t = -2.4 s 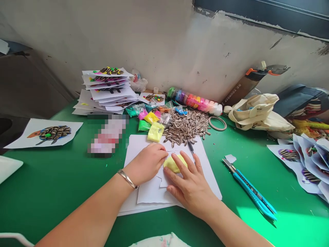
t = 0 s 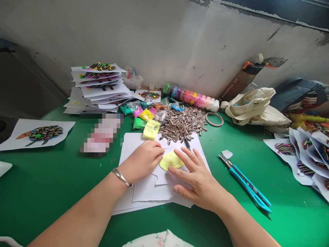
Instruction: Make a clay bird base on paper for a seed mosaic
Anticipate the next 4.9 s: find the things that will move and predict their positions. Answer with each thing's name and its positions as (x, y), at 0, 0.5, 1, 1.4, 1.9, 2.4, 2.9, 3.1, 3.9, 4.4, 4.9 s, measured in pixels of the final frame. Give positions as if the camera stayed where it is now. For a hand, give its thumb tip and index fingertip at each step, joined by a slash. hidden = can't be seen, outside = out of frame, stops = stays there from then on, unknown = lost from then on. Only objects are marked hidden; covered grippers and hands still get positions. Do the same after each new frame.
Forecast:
black pen: (188, 145) (188, 145) (188, 145) (188, 145) (188, 145) (188, 145) (188, 145) (188, 145) (188, 145) (188, 145) (190, 153)
right hand: (175, 186)/(168, 172) (179, 183)/(172, 173) (178, 185)/(172, 175) (178, 187)/(171, 175) (177, 187)/(170, 175) (181, 184)/(174, 173) (189, 175)/(183, 166) (189, 173)/(183, 165) (185, 166)/(183, 150) (179, 166)/(177, 153) (192, 154)/(191, 145)

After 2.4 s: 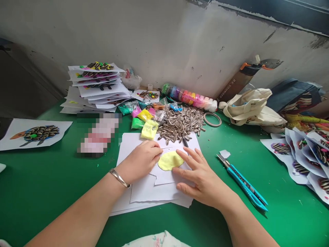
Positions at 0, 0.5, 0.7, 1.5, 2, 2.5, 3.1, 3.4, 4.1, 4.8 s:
black pen: (186, 143) (186, 143) (186, 143) (186, 143) (186, 143) (189, 154) (200, 152) (200, 153) hidden hidden
right hand: (180, 185)/(172, 173) (188, 175)/(182, 166) (187, 173)/(181, 165) (183, 166)/(181, 150) (178, 166)/(175, 153) (190, 154)/(189, 145) (201, 152)/(196, 145) (201, 152)/(198, 144) (186, 143)/(183, 146) (182, 149)/(177, 152)

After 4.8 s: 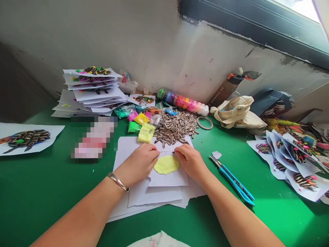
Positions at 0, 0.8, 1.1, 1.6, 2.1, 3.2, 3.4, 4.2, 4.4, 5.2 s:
striped sunflower seed: (174, 153) (174, 156) (173, 154) (173, 156) (172, 155) (178, 159) (179, 158) (179, 160) (180, 157) (175, 158)
right hand: (178, 152)/(174, 154) (179, 155)/(174, 157) (179, 155)/(175, 157) (178, 155)/(173, 159) (179, 155)/(173, 157) (185, 161)/(180, 163) (186, 161)/(182, 164) (187, 163)/(184, 166) (186, 161)/(184, 163) (182, 159)/(178, 163)

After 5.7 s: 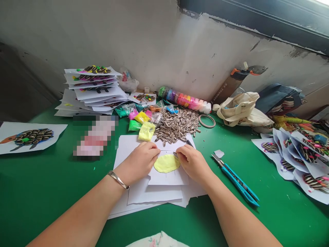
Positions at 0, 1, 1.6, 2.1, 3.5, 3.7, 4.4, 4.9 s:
striped sunflower seed: (175, 154) (170, 153) (168, 154) (166, 155) hidden hidden hidden (175, 155)
left hand: (157, 155)/(162, 157) (156, 155)/(162, 157) (156, 156)/(163, 158) (156, 156)/(162, 158) (153, 155)/(160, 158) (151, 154)/(160, 157) (150, 155)/(159, 157) (151, 158)/(163, 157)
right hand: (181, 154)/(177, 158) (177, 153)/(171, 157) (175, 153)/(169, 156) (173, 154)/(167, 159) (163, 156)/(159, 159) (163, 157)/(158, 160) (164, 156)/(159, 161) (180, 155)/(175, 158)

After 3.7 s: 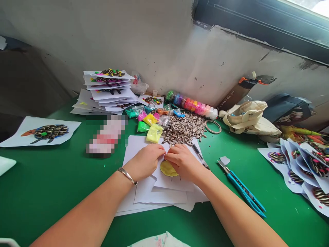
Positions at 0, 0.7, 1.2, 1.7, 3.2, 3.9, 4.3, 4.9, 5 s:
striped sunflower seed: hidden hidden (181, 158) (182, 159) (186, 163) (186, 166) (186, 166) (186, 168) (188, 168)
left hand: (158, 155)/(166, 159) (157, 156)/(166, 159) (158, 159)/(169, 159) (155, 162)/(170, 159) (155, 162)/(169, 158) (157, 161)/(169, 158) stops
right hand: (169, 158)/(165, 161) (171, 158)/(166, 162) (187, 158)/(181, 161) (188, 160)/(183, 164) (192, 166)/(187, 168) (192, 169)/(187, 171) (192, 169)/(188, 172) (192, 172)/(190, 176) (192, 172)/(190, 176)

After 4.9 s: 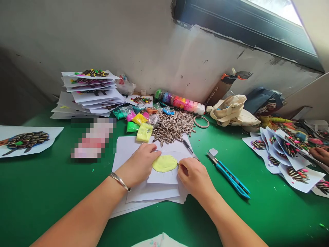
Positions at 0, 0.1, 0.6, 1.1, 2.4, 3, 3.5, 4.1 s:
striped sunflower seed: (178, 163) (180, 163) (178, 165) (178, 166) (176, 169) (174, 171) (169, 171) (163, 173)
right hand: (183, 167)/(181, 171) (184, 166)/(182, 171) (183, 167)/(182, 173) (184, 167)/(182, 172) (181, 166)/(177, 170) (179, 167)/(176, 173) (177, 169)/(173, 175) (172, 175)/(168, 181)

